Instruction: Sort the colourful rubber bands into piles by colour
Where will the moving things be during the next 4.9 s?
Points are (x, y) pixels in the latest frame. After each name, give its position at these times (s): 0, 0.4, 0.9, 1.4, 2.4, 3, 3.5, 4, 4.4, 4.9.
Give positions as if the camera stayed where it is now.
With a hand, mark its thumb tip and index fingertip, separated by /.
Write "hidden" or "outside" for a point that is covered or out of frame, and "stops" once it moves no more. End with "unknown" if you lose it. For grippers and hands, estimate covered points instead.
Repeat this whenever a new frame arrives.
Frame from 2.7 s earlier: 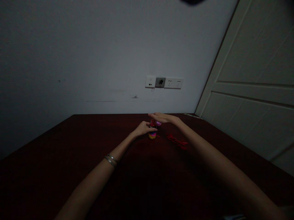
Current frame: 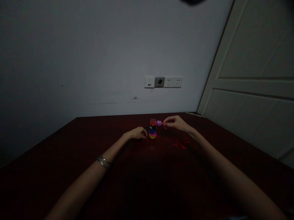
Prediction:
bunch of red rubber bands: (165, 126) (165, 119) (165, 124) (165, 124) (152, 120) (153, 121) (153, 122) hidden hidden hidden
left hand: (146, 139)/(147, 138) (145, 139)/(145, 140) (150, 117)/(150, 118) (154, 118)/(154, 118) (157, 126)/(155, 126) (157, 126)/(153, 126) (157, 126)/(153, 127) (157, 125)/(154, 125) (157, 126)/(155, 125) (157, 128)/(155, 124)
right hand: (165, 125)/(163, 125) (164, 117)/(164, 116) (164, 122)/(164, 120) (164, 121)/(164, 120) (153, 120)/(152, 118) (155, 117)/(154, 123) (157, 114)/(154, 119) (161, 137)/(157, 134) (165, 137)/(160, 137) (176, 136)/(171, 134)

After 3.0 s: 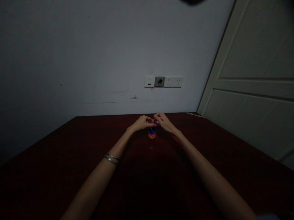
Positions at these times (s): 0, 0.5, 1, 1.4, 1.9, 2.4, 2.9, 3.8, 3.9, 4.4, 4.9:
clump of red rubber bands: hidden hidden hidden hidden (177, 143) (177, 144) (177, 145) (157, 114) (155, 115) (152, 120) (153, 121)
right hand: (155, 117)/(153, 123) (157, 114)/(154, 119) (160, 137)/(156, 134) (164, 137)/(160, 137) (175, 137)/(171, 135) (183, 146)/(177, 145) (183, 147)/(179, 147) (158, 115)/(156, 115) (155, 115)/(154, 115) (154, 121)/(152, 121) (153, 118)/(157, 123)

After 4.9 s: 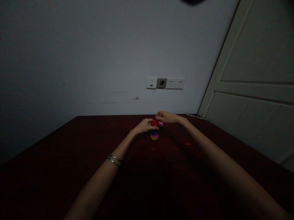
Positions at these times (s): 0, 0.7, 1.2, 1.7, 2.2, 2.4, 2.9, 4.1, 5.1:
few red rubber bands: (188, 145) (188, 145) (188, 145) (188, 145) (188, 145) (188, 145) (187, 146) (157, 121) hidden
left hand: (159, 129)/(157, 126) (159, 129)/(158, 126) (158, 129)/(157, 125) (147, 132)/(147, 129) (146, 139)/(148, 138) (145, 140)/(146, 140) (145, 119)/(145, 121) (157, 128)/(155, 127) (157, 128)/(155, 127)
right hand: (156, 119)/(159, 124) (151, 116)/(155, 124) (155, 110)/(158, 119) (180, 129)/(180, 132) (191, 145)/(184, 143) (192, 147)/(187, 145) (191, 147)/(190, 148) (158, 122)/(157, 124) (159, 111)/(158, 119)

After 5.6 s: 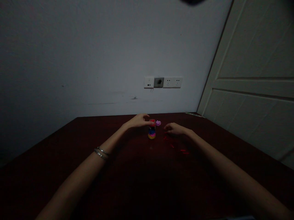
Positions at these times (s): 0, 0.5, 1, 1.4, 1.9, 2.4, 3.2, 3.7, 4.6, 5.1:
small tangle of red rubber bands: (184, 152) (184, 152) (184, 152) (183, 150) (180, 145) (171, 144) (169, 145) (156, 118) (152, 122) hidden
left hand: (153, 122)/(150, 118) (166, 140)/(165, 139) (168, 139)/(165, 138) (165, 137)/(165, 138) (168, 133)/(168, 135) (152, 116)/(152, 116) (154, 116)/(153, 116) (154, 129)/(154, 126) stops
right hand: (168, 132)/(164, 131) (170, 133)/(167, 132) (183, 149)/(179, 148) (186, 152)/(182, 152) (184, 148)/(179, 148) (174, 146)/(170, 146) (173, 148)/(170, 148) (157, 119)/(155, 119) (150, 117)/(152, 124) (161, 109)/(156, 115)

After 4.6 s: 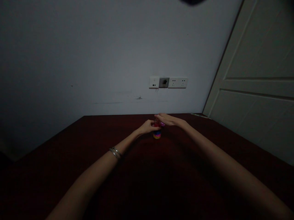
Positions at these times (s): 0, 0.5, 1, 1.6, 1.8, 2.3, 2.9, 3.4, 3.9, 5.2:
pink jar lid: (163, 124) (163, 124) (163, 124) (163, 116) (160, 119) (158, 121) stops
right hand: (155, 117)/(157, 124) (166, 109)/(161, 115) (162, 125)/(161, 120) (165, 118)/(162, 112) (161, 121)/(157, 115) (160, 123)/(154, 119) (158, 125)/(152, 117) (153, 123)/(154, 111) (157, 125)/(156, 110) (160, 124)/(158, 114)

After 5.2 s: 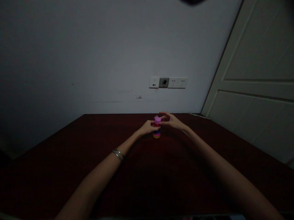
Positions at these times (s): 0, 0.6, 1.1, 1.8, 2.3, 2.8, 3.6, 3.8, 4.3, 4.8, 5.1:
small clear jar of colourful rubber bands: (157, 129) (157, 129) (156, 129) (187, 122) (189, 123) stops
pink jar lid: (158, 120) (157, 119) (156, 119) (189, 114) stops
left hand: (159, 129)/(160, 127) (159, 129)/(159, 128) (159, 126)/(156, 126) (145, 121)/(145, 122) (137, 122)/(138, 124) (137, 124)/(138, 124) (142, 129)/(142, 125) stops
right hand: (160, 123)/(158, 113) (155, 123)/(157, 113) (158, 131)/(157, 121) (182, 124)/(186, 120) (184, 125)/(188, 121) unknown

